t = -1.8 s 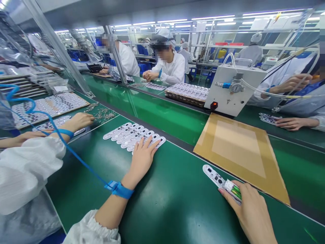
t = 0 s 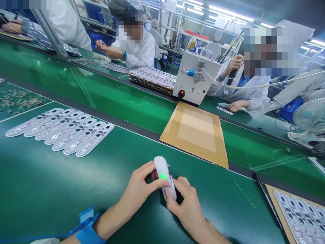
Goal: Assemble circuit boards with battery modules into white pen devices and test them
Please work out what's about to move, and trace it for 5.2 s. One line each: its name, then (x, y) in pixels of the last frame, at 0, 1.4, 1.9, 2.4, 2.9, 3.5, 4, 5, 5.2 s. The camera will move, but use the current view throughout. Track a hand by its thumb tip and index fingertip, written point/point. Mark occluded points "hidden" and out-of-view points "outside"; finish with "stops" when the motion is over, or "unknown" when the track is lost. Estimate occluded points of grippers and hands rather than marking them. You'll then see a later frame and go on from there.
battery module with green cells: (173, 188) (160, 229) (196, 168) (195, 175) (196, 171) (219, 175) (224, 176) stops
white oval device with circuit board: (165, 176) (162, 197) (106, 138) (103, 143) stops
white oval device with circuit board: hidden (214, 150) (214, 150) (193, 185) (182, 209) (182, 197) (179, 195) (183, 194) (184, 193)
white oval device with circuit board: hidden (205, 131) (205, 131) (205, 131) (194, 159) (182, 183) (181, 180) stops
left hand: (169, 179)/(166, 171) (168, 186)/(178, 181) (112, 139)/(113, 133) (181, 188)/(190, 174) (173, 210)/(180, 200) (176, 204)/(184, 176) (180, 204)/(184, 182) stops
right hand: (167, 190)/(162, 186) (161, 226)/(149, 211) (192, 164)/(191, 164) (205, 175)/(191, 159) (206, 172)/(193, 154) (211, 175)/(212, 170) (187, 184)/(187, 186) stops

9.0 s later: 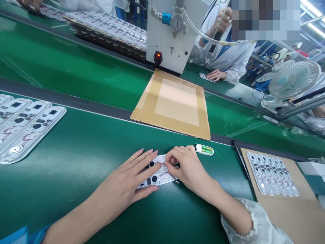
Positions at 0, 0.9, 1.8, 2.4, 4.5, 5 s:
white oval device with circuit board: (158, 162) (158, 162) (158, 162) (158, 161) hidden (148, 168)
left hand: (157, 189)/(164, 166) (159, 187)/(164, 165) (156, 185)/(166, 173) (155, 184)/(169, 174) unknown
right hand: (166, 163)/(168, 165) (165, 161)/(167, 163) (168, 177)/(169, 180) (168, 175)/(170, 179) unknown

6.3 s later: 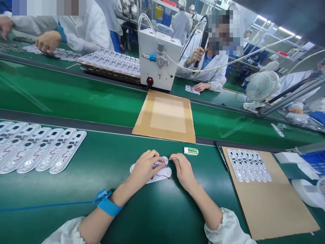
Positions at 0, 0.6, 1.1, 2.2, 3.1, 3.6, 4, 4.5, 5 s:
white oval device with circuit board: (154, 176) (154, 176) (154, 176) (154, 176) (154, 176) (154, 176) (154, 176) (154, 176) (151, 167)
white oval device with circuit board: (152, 164) (152, 163) (152, 164) (154, 164) (155, 165) (153, 166) (152, 166) (153, 166) (150, 158)
thin green stick tool: (173, 159) (172, 160) (172, 153) (174, 158) (174, 159) (171, 160) (172, 158) (176, 157) (172, 168)
left hand: (165, 163)/(164, 164) (165, 161)/(163, 163) (159, 160)/(160, 163) (160, 162)/(160, 165) (159, 164)/(161, 163) (155, 167)/(159, 163) (155, 167)/(160, 164) (157, 173)/(161, 164) (161, 171)/(164, 163)
right hand: (174, 160)/(169, 163) (165, 158)/(165, 162) (166, 152)/(166, 157) (168, 157)/(168, 162) (167, 158)/(167, 163) (164, 159)/(164, 162) (165, 159)/(165, 161) (170, 156)/(169, 158) (166, 171)/(166, 171)

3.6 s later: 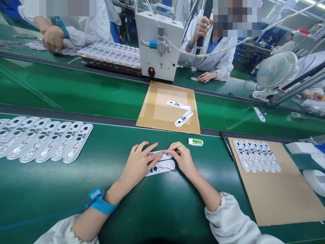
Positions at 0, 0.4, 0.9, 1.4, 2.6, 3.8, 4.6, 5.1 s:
white oval device with circuit board: (157, 167) (157, 167) (157, 167) (156, 157) (155, 158) (156, 158) (156, 157) (157, 161)
white oval device with circuit board: (157, 156) (156, 156) (157, 156) (154, 148) (154, 148) (154, 148) (154, 148) (153, 151)
thin green stick tool: (175, 150) (176, 149) (180, 148) (175, 158) (180, 145) (173, 149) (174, 149) hidden
left hand: (159, 157)/(163, 153) (159, 157)/(164, 154) (162, 163)/(165, 154) (165, 161)/(168, 153) (160, 154)/(161, 156) (159, 159)/(163, 155) (157, 159)/(163, 155) unknown
right hand: (168, 150)/(168, 153) (169, 149)/(169, 152) (174, 147)/(173, 148) (170, 161)/(170, 161) (178, 140)/(171, 148) (168, 149)/(166, 154) (166, 149)/(166, 152) unknown

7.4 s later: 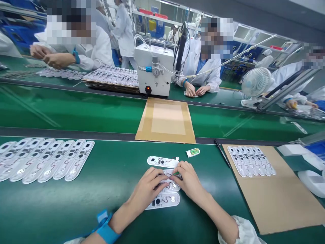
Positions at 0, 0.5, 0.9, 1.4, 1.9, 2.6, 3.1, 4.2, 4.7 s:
thin green stick tool: (176, 174) (178, 176) (179, 174) (179, 175) (179, 173) (186, 167) (187, 165) (183, 165) (182, 167)
left hand: (168, 181)/(168, 177) (166, 181)/(170, 173) (166, 181)/(169, 175) (166, 181)/(169, 176) (165, 181)/(169, 177) (175, 169)/(174, 172) (171, 169)/(172, 173) (171, 171)/(173, 171) (170, 174)/(171, 172)
right hand: (172, 177)/(172, 175) (175, 175)/(172, 177) (174, 173)/(173, 175) (174, 174)/(173, 176) (175, 174)/(173, 175) (176, 169)/(177, 170) (187, 159)/(180, 164) (176, 166)/(178, 169) (175, 167)/(177, 171)

